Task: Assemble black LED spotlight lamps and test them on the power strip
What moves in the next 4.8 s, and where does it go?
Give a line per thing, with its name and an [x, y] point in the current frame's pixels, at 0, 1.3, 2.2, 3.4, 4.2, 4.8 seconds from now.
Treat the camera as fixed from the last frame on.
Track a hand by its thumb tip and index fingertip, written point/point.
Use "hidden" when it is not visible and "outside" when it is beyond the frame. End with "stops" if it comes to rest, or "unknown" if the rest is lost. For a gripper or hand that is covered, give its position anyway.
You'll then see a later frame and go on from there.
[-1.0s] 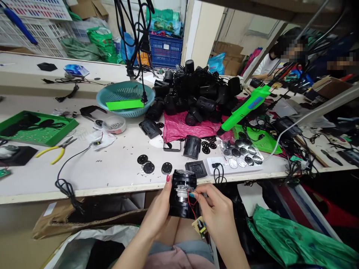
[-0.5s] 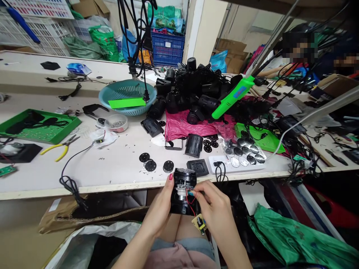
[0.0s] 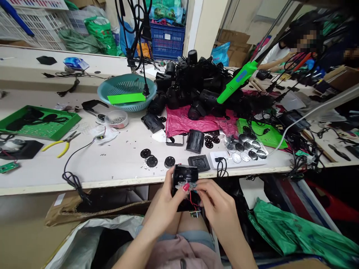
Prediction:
left hand: [186, 182]/[180, 165] [197, 189]/[191, 174] [186, 189]/[185, 183] unknown
right hand: [202, 189]/[194, 192] [207, 195]/[200, 198] [200, 201]/[196, 178] [204, 200]/[198, 182] [204, 191]/[198, 186] [200, 190]/[196, 194]

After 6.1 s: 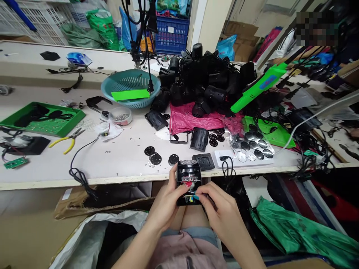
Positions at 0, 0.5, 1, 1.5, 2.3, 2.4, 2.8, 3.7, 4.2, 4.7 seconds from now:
black spotlight lamp body with wiring and cord: [189, 182] [191, 180] [187, 165] [192, 167] [189, 170] [190, 170] [191, 169] [192, 169] [197, 172] [206, 174]
left hand: [187, 182]/[178, 164] [192, 196]/[180, 162] [191, 171]/[173, 154] [201, 173]/[176, 155] unknown
right hand: [201, 194]/[196, 199] [198, 195]/[201, 193] [219, 195]/[215, 188] [213, 187]/[206, 187] [216, 188]/[205, 173] [218, 188]/[209, 172] [219, 191]/[205, 179] [213, 186]/[211, 183] [211, 190]/[216, 185] [216, 186]/[205, 179]

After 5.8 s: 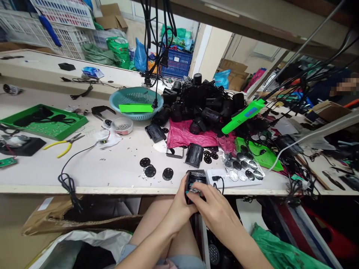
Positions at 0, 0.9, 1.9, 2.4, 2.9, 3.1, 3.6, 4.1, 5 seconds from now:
black spotlight lamp body with wiring and cord: [196, 187] [200, 187] [199, 184] [198, 185] [201, 190] [202, 193] [202, 196] stops
left hand: [203, 205]/[194, 172] [204, 203]/[194, 171] [202, 196]/[189, 171] [194, 192]/[187, 173] [197, 190]/[191, 175] [199, 193]/[195, 177] [200, 201]/[202, 189] [202, 204]/[203, 186] [199, 202]/[200, 189]
right hand: [201, 200]/[189, 195] [203, 198]/[204, 198] [202, 197]/[202, 198] [203, 196]/[203, 198] [206, 199]/[202, 194] [206, 199]/[202, 197] [206, 202]/[201, 194] [202, 204]/[200, 200] [201, 205]/[200, 198]

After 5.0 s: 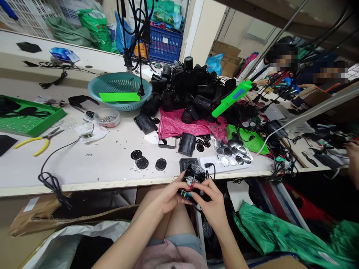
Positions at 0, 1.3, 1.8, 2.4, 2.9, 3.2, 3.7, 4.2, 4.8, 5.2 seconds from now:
black spotlight lamp body with wiring and cord: [192, 185] [188, 179] [187, 180] [186, 179] [186, 178] [186, 180] [181, 179] [173, 176] [175, 177] [176, 180]
black curved lamp housing cover: [187, 144] [187, 144] [187, 144] [187, 144] [187, 144] [187, 144] [187, 144] [185, 143] [182, 176] [183, 179]
left hand: [191, 189]/[192, 177] [189, 193]/[184, 167] [186, 187]/[181, 167] [185, 189]/[180, 166] [187, 190]/[182, 166] [185, 192]/[183, 168] [179, 188]/[173, 167] [167, 177]/[169, 165] [168, 168]/[178, 163] [170, 172]/[178, 164]
right hand: [193, 191]/[191, 185] [198, 185]/[198, 187] [197, 185]/[196, 187] [199, 187]/[197, 183] [201, 204]/[197, 200] [196, 192]/[192, 189] [198, 173]/[196, 173] [186, 153]/[187, 131] [189, 195]/[182, 159] [190, 200]/[182, 162]

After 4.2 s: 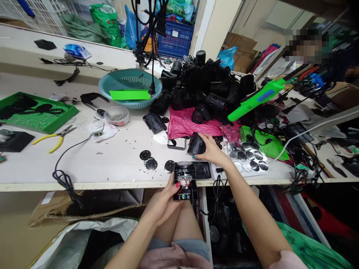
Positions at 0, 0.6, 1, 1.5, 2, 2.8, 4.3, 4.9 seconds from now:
black spotlight lamp body with wiring and cord: [185, 182] [187, 184] [188, 187] [188, 190] [204, 200] [186, 183] [181, 179] [145, 227]
black curved lamp housing cover: [196, 145] [196, 184] [197, 187] [193, 193] [204, 207] [189, 180] [182, 178] [147, 225]
green electric screwdriver: [256, 100] [256, 100] [256, 100] [256, 100] [256, 100] [256, 100] [231, 120] [238, 117]
left hand: [179, 182]/[179, 168] [180, 174]/[190, 167] [183, 178]/[190, 168] [204, 196]/[192, 171] [218, 217]/[202, 182] [186, 177]/[187, 174] [183, 174]/[177, 168] [134, 212]/[125, 203]
right hand: [197, 156]/[199, 132] [202, 205]/[196, 165] [204, 210]/[196, 169] [201, 215]/[191, 177] [215, 194]/[201, 174] [209, 203]/[203, 203] [228, 124]/[227, 110] [223, 158]/[219, 154]

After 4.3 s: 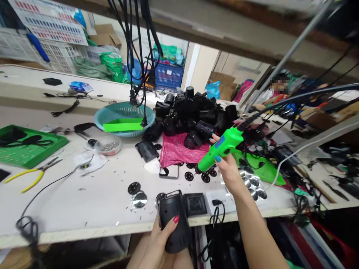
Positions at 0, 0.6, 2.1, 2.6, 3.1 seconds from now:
black spotlight lamp body with wiring and cord: [173, 222] outside outside [143, 267] [146, 266]
black curved lamp housing cover: [174, 220] outside [145, 266] [145, 263] [148, 262]
green electric screwdriver: [220, 149] [227, 146] stops
left hand: [175, 216]/[170, 205] outside/[103, 263] [133, 256]/[140, 257] [135, 253]/[140, 252] [135, 260]/[141, 257]
right hand: [216, 158]/[215, 143] [217, 193]/[213, 186] unknown

